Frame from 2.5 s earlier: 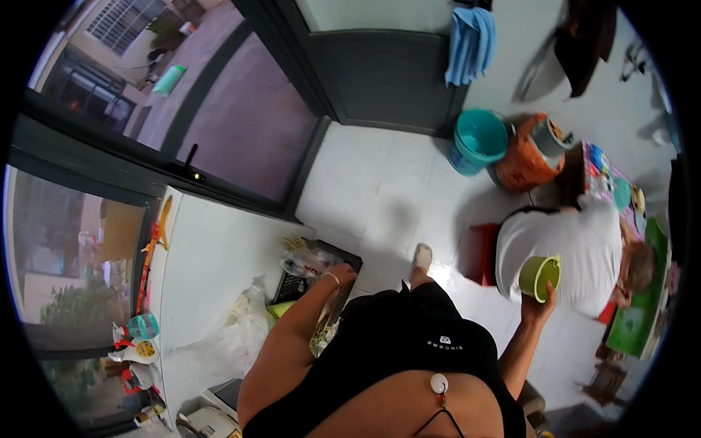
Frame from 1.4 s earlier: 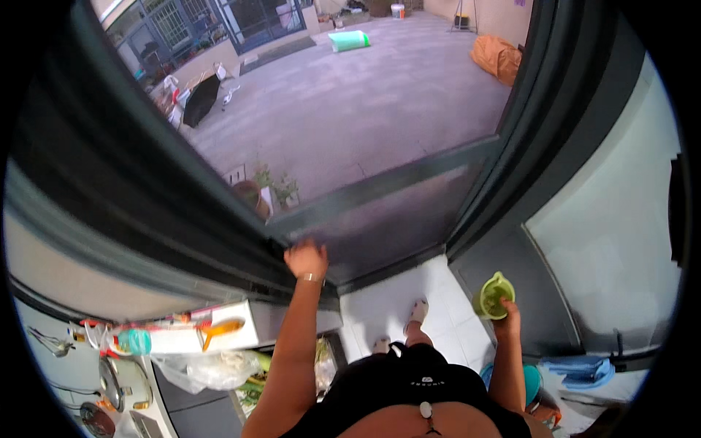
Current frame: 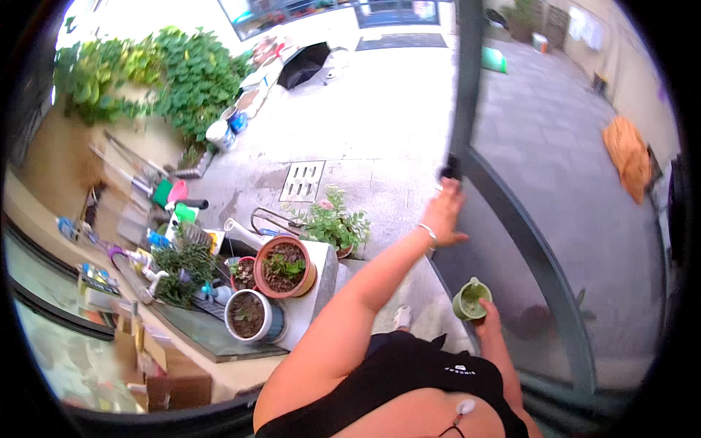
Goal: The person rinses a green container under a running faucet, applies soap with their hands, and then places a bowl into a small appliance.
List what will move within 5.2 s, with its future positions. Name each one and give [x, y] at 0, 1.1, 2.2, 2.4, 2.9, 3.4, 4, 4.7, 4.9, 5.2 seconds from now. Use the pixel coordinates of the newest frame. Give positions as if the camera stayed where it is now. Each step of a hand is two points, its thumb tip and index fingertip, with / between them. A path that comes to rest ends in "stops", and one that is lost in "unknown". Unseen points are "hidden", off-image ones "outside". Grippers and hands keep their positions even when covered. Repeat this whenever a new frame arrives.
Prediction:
small green plastic cup: [472, 301] [448, 115] [338, 62] [330, 59] [293, 67] [234, 81] [204, 98] [202, 108] stops
left hand: [464, 236]/[461, 193] [331, 182]/[324, 187] [296, 150]/[296, 156] [271, 124]/[271, 129] [257, 110]/[256, 116] [245, 130]/[245, 134] [204, 99]/[204, 100] [201, 111]/[200, 110] stops
right hand: [481, 300]/[476, 290] [453, 110]/[452, 115] [338, 58]/[339, 62] [329, 57]/[331, 61] [294, 63]/[295, 67] [233, 79]/[234, 81] [203, 95]/[205, 98] [203, 106]/[203, 107] stops

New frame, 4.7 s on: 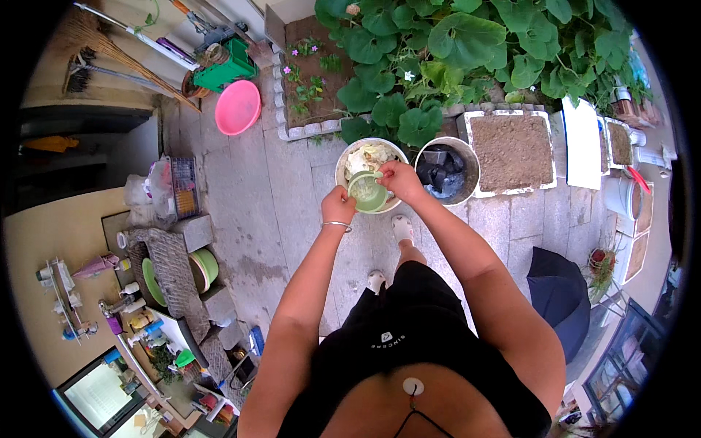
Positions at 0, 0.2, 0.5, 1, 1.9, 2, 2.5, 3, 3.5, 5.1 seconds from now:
left hand: [350, 198]/[346, 201] [351, 193]/[347, 194] [353, 187]/[348, 187] [355, 183]/[351, 182] [362, 182]/[359, 180] [362, 182]/[358, 180] [361, 184]/[359, 181] [355, 186]/[352, 184] [358, 186]/[358, 181] [378, 193]/[363, 182]
right hand: [377, 183]/[381, 174] [377, 179]/[382, 171] [379, 175]/[383, 170] [381, 182]/[386, 180] [384, 184]/[387, 184] [384, 184]/[388, 184] [383, 185]/[387, 184] [388, 185]/[389, 181] [382, 188]/[385, 185] [384, 193]/[387, 191]

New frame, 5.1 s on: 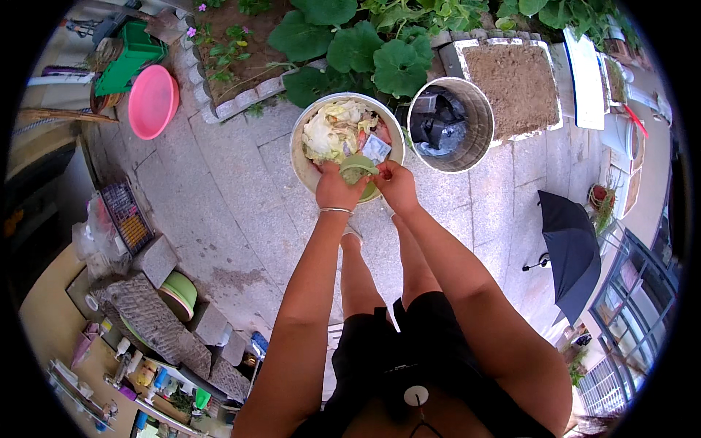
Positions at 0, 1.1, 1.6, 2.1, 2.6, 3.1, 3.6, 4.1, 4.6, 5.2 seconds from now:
small green plastic cup: [358, 175] [361, 179] [354, 177] [330, 175] [341, 179] [348, 185] [354, 174] [358, 175] [353, 177] [349, 184]
left hand: [366, 180]/[337, 167] [343, 181]/[338, 175] [339, 185]/[335, 180] [329, 181]/[342, 179] [332, 182]/[345, 182] [338, 193]/[346, 192] [337, 183]/[333, 159] [343, 184]/[338, 159] [331, 188]/[333, 162] [333, 186]/[327, 168]
right hand: [374, 178]/[378, 172] [381, 175]/[380, 171] [389, 160]/[385, 152] [393, 176]/[388, 172] [379, 172]/[360, 160] [370, 171]/[368, 168] [367, 164]/[368, 157] [371, 168]/[374, 165] [375, 190]/[370, 154] [363, 208]/[369, 166]

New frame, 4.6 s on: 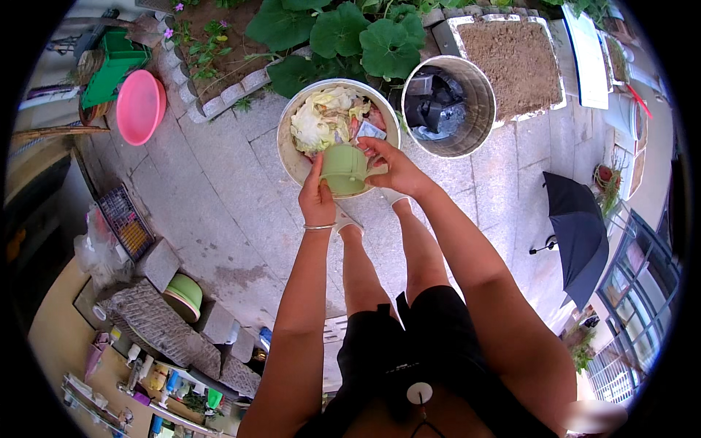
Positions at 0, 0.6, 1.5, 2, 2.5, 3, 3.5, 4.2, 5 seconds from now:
small green plastic cup: [344, 170] [340, 179] [353, 175] [353, 174] [355, 159] [354, 166] [345, 176] [340, 186] [348, 190]
left hand: [322, 182]/[322, 155] [324, 180]/[316, 162] [334, 184]/[332, 157] [339, 178]/[335, 154] [341, 164]/[333, 143] [340, 169]/[337, 168] [329, 177]/[333, 166] [327, 188]/[330, 172] [329, 203]/[336, 175]
right hand: [369, 183]/[361, 144] [356, 204]/[359, 158] [366, 180]/[372, 163] [370, 176]/[372, 167] [372, 166]/[373, 160] [376, 155]/[373, 151] [369, 173]/[366, 161] [370, 184]/[369, 178] [355, 208]/[367, 172]

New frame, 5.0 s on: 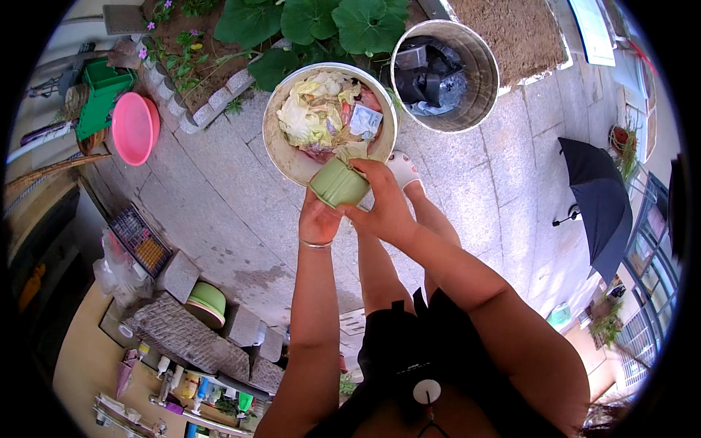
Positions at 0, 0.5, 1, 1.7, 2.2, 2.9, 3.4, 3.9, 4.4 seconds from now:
small green plastic cup: [338, 184] [353, 196] [356, 214] [352, 200] [342, 198] [339, 194] [330, 185] [331, 183] [322, 192]
left hand: [320, 201]/[327, 168] [346, 226]/[329, 172] [341, 236]/[341, 192] [349, 231]/[326, 179] [344, 217]/[319, 180] [340, 213]/[319, 174] [325, 188]/[315, 166] [329, 193]/[312, 168] [305, 195]/[302, 172]
right hand: [348, 204]/[355, 162] [363, 219]/[358, 174] [371, 236]/[355, 195] [363, 230]/[365, 171] [352, 222]/[361, 171] [347, 216]/[364, 171] [340, 188]/[350, 158] [341, 192]/[349, 157] [349, 178]/[346, 169]

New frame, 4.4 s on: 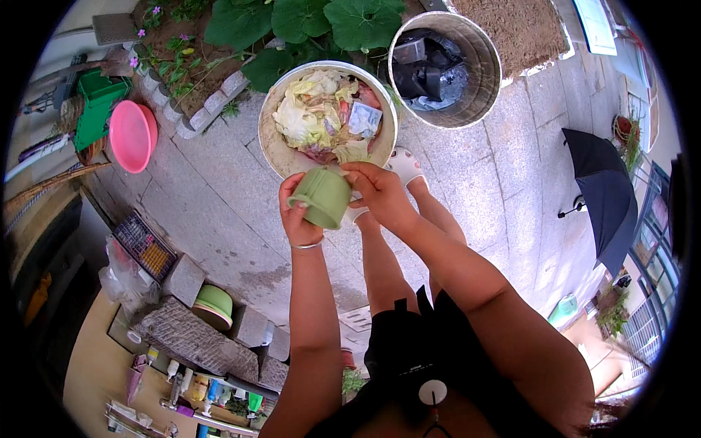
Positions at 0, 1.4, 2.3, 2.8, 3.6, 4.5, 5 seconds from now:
small green plastic cup: [322, 197] [306, 203] [307, 146] [331, 157] [307, 256] [286, 399] [240, 409]
left hand: [304, 201]/[300, 176] [292, 188]/[293, 171] [307, 152]/[311, 155] [322, 162]/[322, 155] [290, 274]/[278, 248] [294, 405]/[288, 399] [241, 414]/[227, 402]
right hand: [349, 181]/[346, 172] [366, 157]/[365, 148] [379, 118]/[365, 122] [375, 122]/[358, 137] [438, 165]/[426, 163] [217, 302]/[223, 297] [234, 408]/[229, 405]

